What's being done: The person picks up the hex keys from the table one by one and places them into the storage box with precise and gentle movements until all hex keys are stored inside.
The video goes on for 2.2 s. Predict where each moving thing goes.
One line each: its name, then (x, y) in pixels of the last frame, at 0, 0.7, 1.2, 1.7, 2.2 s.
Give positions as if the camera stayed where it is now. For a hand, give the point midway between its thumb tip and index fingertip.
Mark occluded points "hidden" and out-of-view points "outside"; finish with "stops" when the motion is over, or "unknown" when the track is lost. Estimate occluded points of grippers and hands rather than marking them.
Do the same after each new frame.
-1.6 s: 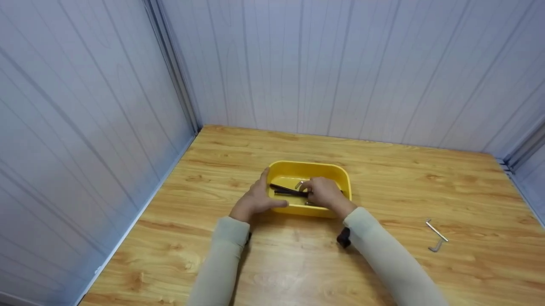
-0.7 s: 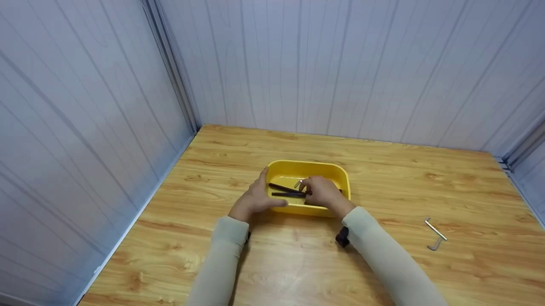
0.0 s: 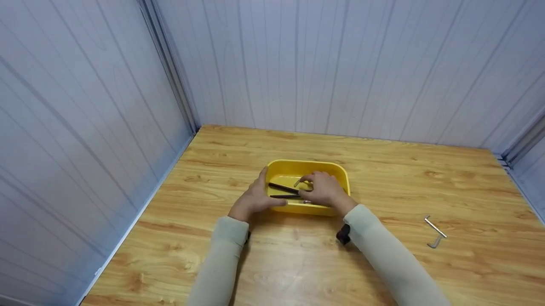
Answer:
right hand: (297, 186) (300, 182) (308, 184) (322, 182) (335, 181)

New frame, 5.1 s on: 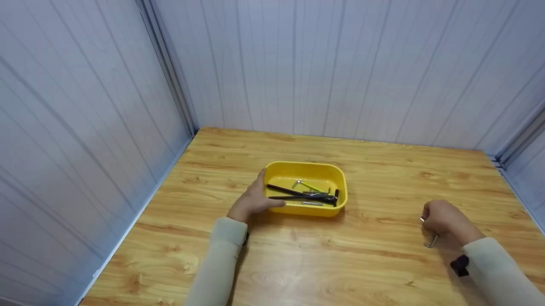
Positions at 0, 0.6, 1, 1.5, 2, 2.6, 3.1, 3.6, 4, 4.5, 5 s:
medium silver hex key: (430, 225) (429, 225) (428, 224) (424, 214) (419, 211) (407, 209) (397, 204) (385, 198) (371, 192) (354, 188) (334, 184)
right hand: (422, 222) (421, 221) (421, 222) (413, 213) (409, 212) (400, 208) (391, 203) (378, 199) (364, 192) (346, 187) (327, 184)

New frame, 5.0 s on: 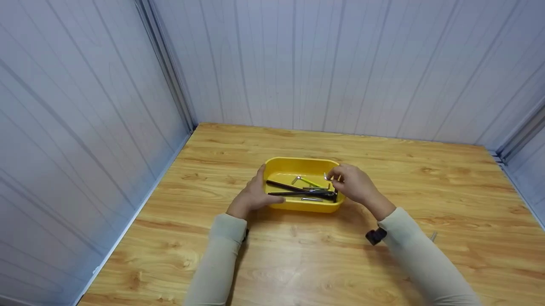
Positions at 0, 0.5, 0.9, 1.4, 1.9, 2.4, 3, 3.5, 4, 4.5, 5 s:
medium silver hex key: (334, 180) (324, 183) (321, 185) (320, 187) stops
right hand: (327, 180) (318, 182) (316, 184) (316, 186) (317, 187) (318, 188) (316, 186) (314, 182) (319, 177) (328, 176) (348, 178)

